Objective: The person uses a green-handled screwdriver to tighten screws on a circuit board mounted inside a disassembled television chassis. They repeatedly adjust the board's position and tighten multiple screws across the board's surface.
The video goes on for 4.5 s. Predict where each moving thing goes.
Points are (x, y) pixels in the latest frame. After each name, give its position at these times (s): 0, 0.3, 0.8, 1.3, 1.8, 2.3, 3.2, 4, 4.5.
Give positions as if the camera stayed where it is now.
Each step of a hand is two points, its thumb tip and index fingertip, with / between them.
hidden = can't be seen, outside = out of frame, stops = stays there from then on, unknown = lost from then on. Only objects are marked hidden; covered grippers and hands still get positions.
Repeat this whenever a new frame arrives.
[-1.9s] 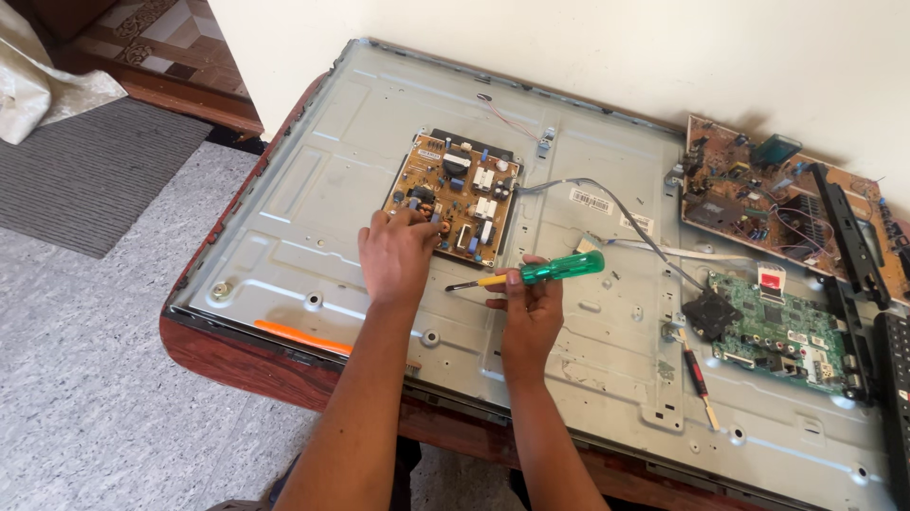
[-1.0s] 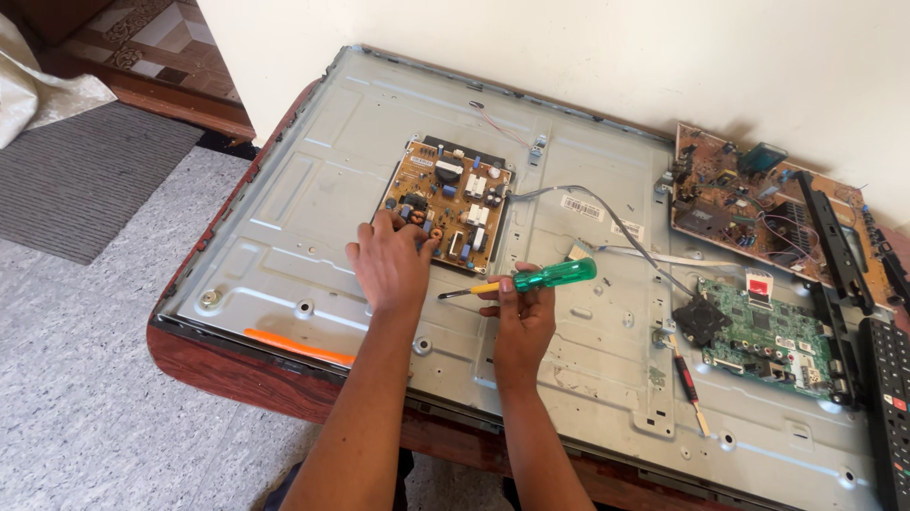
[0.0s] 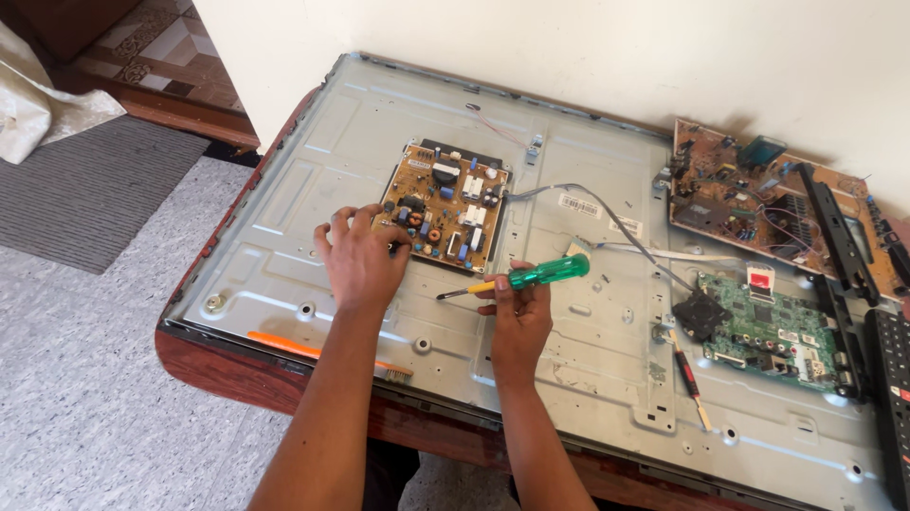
green-handled screwdriver: (513, 280) (512, 281) (511, 280) (511, 281) (511, 279) (510, 278) (444, 196) (419, 194) (406, 183)
left hand: (404, 250)/(405, 245) (404, 252)/(411, 244) (408, 256)/(408, 243) (400, 250)/(409, 243) (403, 251)/(411, 246) (403, 255)/(410, 243) (393, 254)/(408, 226) (400, 194)/(406, 165) (408, 184)/(393, 139)
right hand: (501, 279)/(511, 263) (500, 278)/(509, 264) (500, 278)/(510, 263) (500, 278)/(510, 263) (499, 277)/(509, 262) (498, 275)/(508, 261) (431, 198)/(442, 179) (425, 215)/(433, 173) (417, 217)/(424, 172)

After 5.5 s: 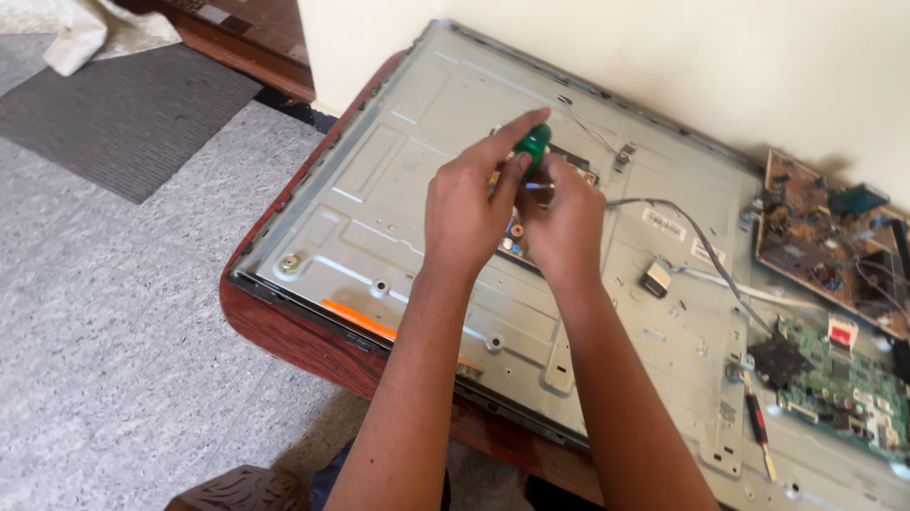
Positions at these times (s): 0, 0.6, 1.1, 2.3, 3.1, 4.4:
green-handled screwdriver: (523, 159) (534, 149) (534, 150) (513, 144) (512, 148) (610, 255)
left hand: (536, 159)/(541, 104) (559, 151)/(559, 106) (557, 141)/(562, 106) (529, 144)/(536, 104) (532, 151)/(527, 106) (618, 180)/(647, 151)
right hand: (523, 186)/(526, 165) (532, 166)/(544, 155) (530, 175)/(538, 148) (516, 163)/(525, 166) (508, 170)/(520, 160) (605, 293)/(613, 267)

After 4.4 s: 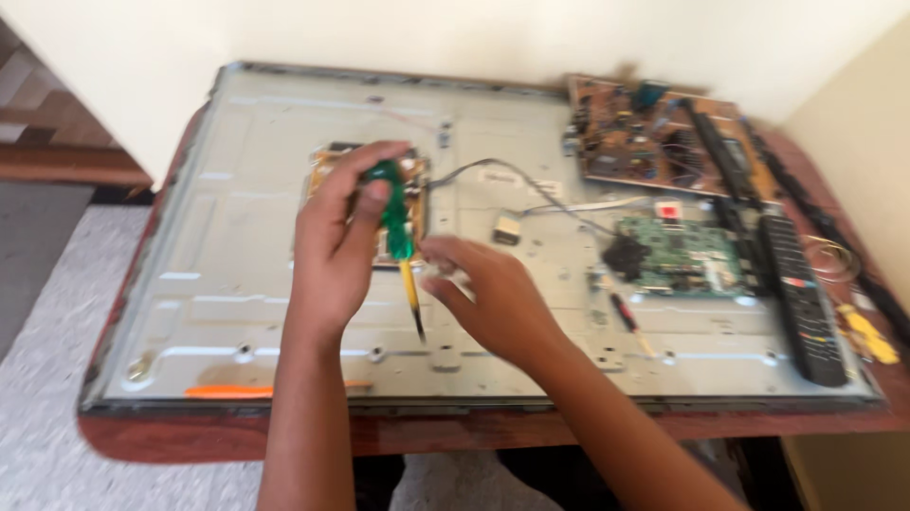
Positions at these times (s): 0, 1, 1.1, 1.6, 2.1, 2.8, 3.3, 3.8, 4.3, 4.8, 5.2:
green-handled screwdriver: (401, 248) (288, 257) (291, 256) (446, 299) (446, 266) (392, 303) (384, 314) (386, 305) (209, 227) (153, 242) (158, 231)
orange toothbrush: (272, 390) (272, 390) (272, 390) (272, 390) (272, 390) (301, 374) (389, 273) (515, 265) (386, 362) (301, 383) (362, 323)
left hand: (375, 184)/(390, 149) (213, 234)/(242, 197) (216, 251)/(245, 217) (448, 306)/(456, 284) (339, 361)/(346, 326) (335, 392)/(340, 368) (361, 260)/(364, 246) (409, 321)/(408, 302) (207, 232)/(177, 214) (139, 247)/(98, 246) (151, 244)/(109, 240)
right hand: (434, 276)/(435, 249) (638, 249)/(632, 235) (577, 265)/(569, 249) (497, 268)/(450, 284) (463, 274)/(448, 254) (410, 313)/(390, 294) (425, 319)/(407, 290) (538, 285)/(522, 256) (441, 403)/(410, 351) (375, 387)/(352, 364) (395, 353)/(373, 332)

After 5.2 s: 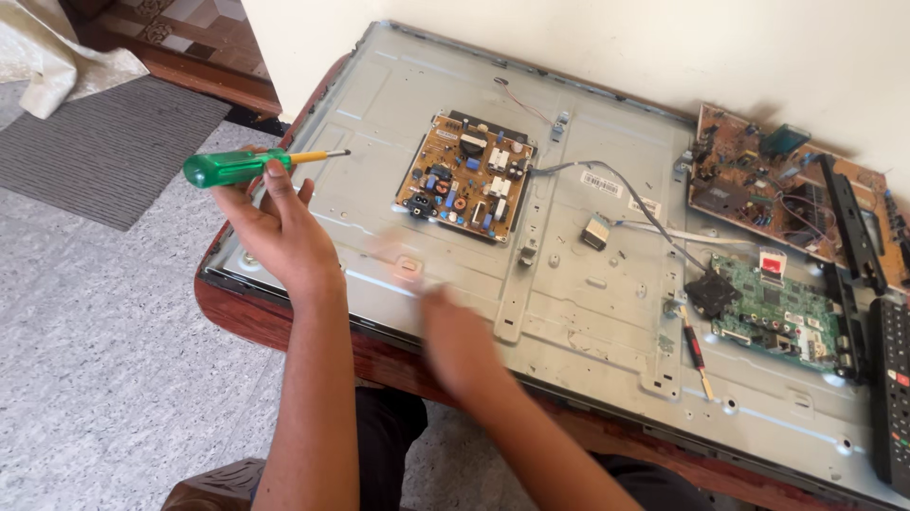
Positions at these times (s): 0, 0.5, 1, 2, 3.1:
green-handled screwdriver: (277, 160) (298, 165) (319, 176) (354, 189) (393, 230)
orange toothbrush: (418, 284) (440, 310) (475, 323) (479, 351) (570, 359)
left hand: (269, 170)/(237, 159) (289, 167)/(266, 163) (298, 166)/(291, 169) (332, 186)/(286, 180) (379, 219)/(327, 200)
right hand: (439, 319)/(424, 295) (465, 345)/(463, 336) (502, 351)/(455, 321) (519, 345)/(482, 329) (571, 359)/(539, 339)

